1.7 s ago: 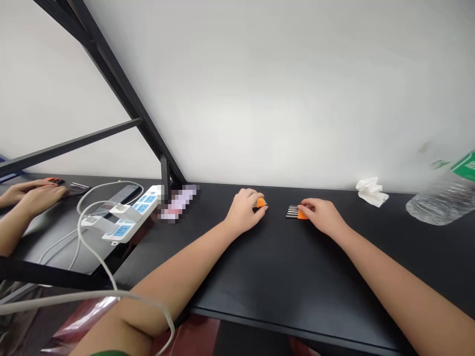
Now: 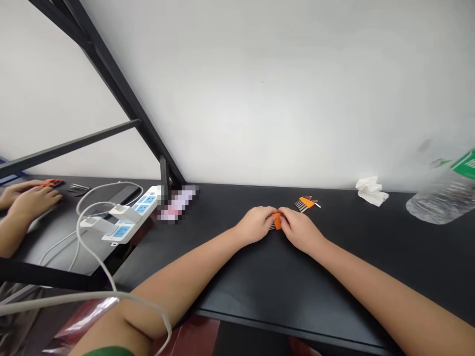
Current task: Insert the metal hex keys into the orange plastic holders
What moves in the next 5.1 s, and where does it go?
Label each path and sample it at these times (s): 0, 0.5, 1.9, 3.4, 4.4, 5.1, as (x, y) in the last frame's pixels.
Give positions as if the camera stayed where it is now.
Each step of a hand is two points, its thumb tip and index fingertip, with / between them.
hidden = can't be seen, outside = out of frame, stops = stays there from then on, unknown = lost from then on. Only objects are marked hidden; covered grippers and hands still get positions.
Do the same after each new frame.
left hand: (276, 218)/(280, 219) (281, 230)/(277, 227) (273, 227)/(267, 218) stops
right hand: (282, 218)/(278, 219) (283, 220)/(284, 224) (304, 220)/(299, 215) (304, 230)/(305, 236) (304, 230)/(300, 235) (303, 223)/(304, 230)

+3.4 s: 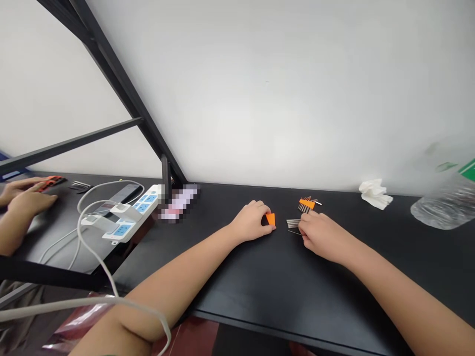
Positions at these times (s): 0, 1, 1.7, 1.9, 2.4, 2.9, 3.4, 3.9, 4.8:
left hand: (275, 228)/(270, 217) (275, 228)/(271, 217) (275, 228)/(271, 217) (275, 228)/(271, 217) (275, 229)/(271, 216) (274, 231)/(270, 219) (273, 227)/(275, 212) (279, 233)/(285, 215) (278, 226)/(283, 211)
right hand: (307, 232)/(308, 238) (307, 233)/(303, 238) (305, 225)/(306, 232) (306, 226)/(302, 225) (309, 221)/(300, 217) (311, 225)/(310, 228) (304, 216)/(301, 218) (298, 217)/(294, 221) (298, 218)/(296, 219)

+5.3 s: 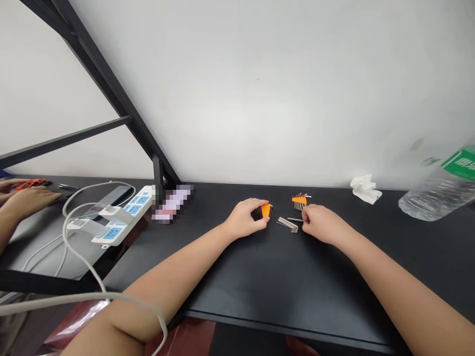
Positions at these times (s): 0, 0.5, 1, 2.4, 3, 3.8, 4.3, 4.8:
orange hex key holder: (266, 211) (268, 212) (270, 217) (267, 212) (269, 212) (269, 215) (272, 216) (274, 218)
metal hex key: (295, 220) (282, 209) (282, 213) hidden hidden hidden hidden hidden
metal hex key: hidden hidden hidden (294, 221) (281, 214) (282, 215) (281, 216) hidden
left hand: (267, 219)/(271, 204) (270, 220)/(273, 205) (271, 226)/(277, 209) (267, 221)/(271, 204) (269, 222)/(272, 205) (272, 226)/(274, 207) (275, 228)/(276, 205) (275, 229)/(275, 210)
right hand: (307, 224)/(307, 224) (293, 211)/(292, 217) (291, 214)/(290, 219) (305, 227)/(305, 229) (292, 217)/(288, 221) (296, 214)/(287, 219) (288, 224)/(286, 223) (284, 220)/(286, 223)

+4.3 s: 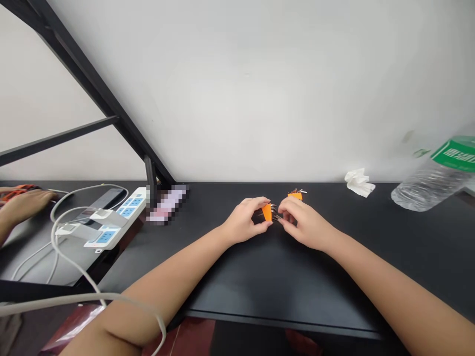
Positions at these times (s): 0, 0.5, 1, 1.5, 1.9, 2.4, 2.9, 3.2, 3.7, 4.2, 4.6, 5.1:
right hand: (282, 220)/(281, 219) (279, 216)/(281, 219) (293, 220)/(292, 224) (295, 217)/(294, 219) (287, 214)/(285, 218) (284, 220)/(281, 219) (291, 221)/(292, 223) (289, 220)/(292, 223) (298, 221)/(297, 222) (284, 216)/(284, 221) (281, 219)/(275, 221) (279, 221)/(282, 227)

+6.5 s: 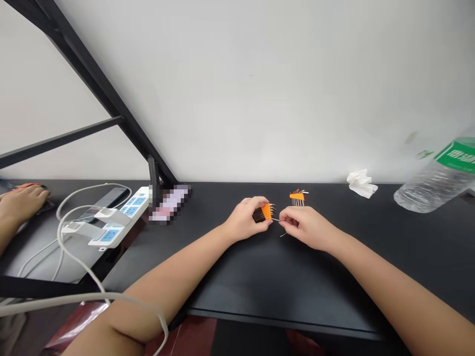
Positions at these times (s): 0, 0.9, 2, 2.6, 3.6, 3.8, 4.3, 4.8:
thin metal hex key: (284, 235) (284, 235) (284, 235) (284, 235) (285, 234) (288, 233) (287, 227) (282, 220)
left hand: (268, 222)/(268, 204) (269, 222)/(268, 204) (272, 226)/(273, 210) (270, 225)/(272, 208) (264, 218)/(267, 203) (267, 216)/(274, 206) (269, 214)/(273, 212) (268, 212)/(273, 205)
right hand: (285, 223)/(286, 227) (286, 217)/(284, 221) (288, 221)/(281, 225) (281, 221)/(281, 225) (296, 232)/(295, 236) (299, 234)/(298, 237) (299, 230)/(298, 234) (295, 226)/(295, 229)

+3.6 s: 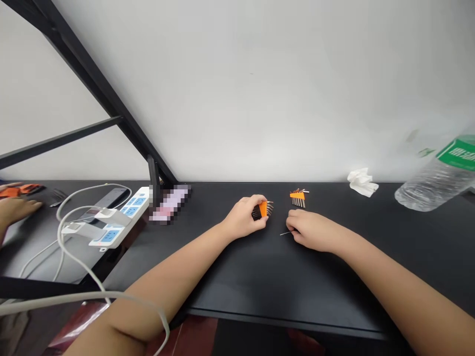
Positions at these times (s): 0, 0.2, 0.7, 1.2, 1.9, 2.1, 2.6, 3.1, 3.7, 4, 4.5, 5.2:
orange hex key holder: (298, 196) (298, 196) (298, 196) (298, 196) (298, 196) (298, 196) (298, 196) (298, 196) (298, 196) (298, 196) (294, 200) (273, 218)
orange hex key holder: (263, 209) (265, 209) (266, 203) (266, 206) (266, 207) (267, 206) (268, 211) (272, 215) (269, 217) (263, 208) (259, 203) (254, 197)
thin metal hex key: (286, 233) (288, 233) (288, 226) (283, 220) (279, 213) (279, 212) (278, 215) hidden hidden hidden hidden hidden
left hand: (265, 217)/(267, 202) (267, 215)/(274, 205) (269, 213)/(274, 211) (268, 211)/(274, 204) (269, 216)/(276, 206) (271, 217)/(277, 211) (271, 220)/(274, 203) (274, 226)/(276, 205) (271, 226)/(276, 205) (264, 216)/(270, 199) (258, 207)/(263, 195) (280, 228)/(282, 205)
right hand: (297, 231)/(296, 235) (299, 233)/(299, 236) (299, 229)/(299, 233) (296, 225)/(296, 228) (290, 217)/(289, 221) (289, 216)/(286, 219) (288, 217)/(286, 220) (281, 221)/(278, 226) (281, 223)/(282, 222) (291, 211)/(291, 208) (308, 204)/(297, 194) (275, 218)/(271, 220)

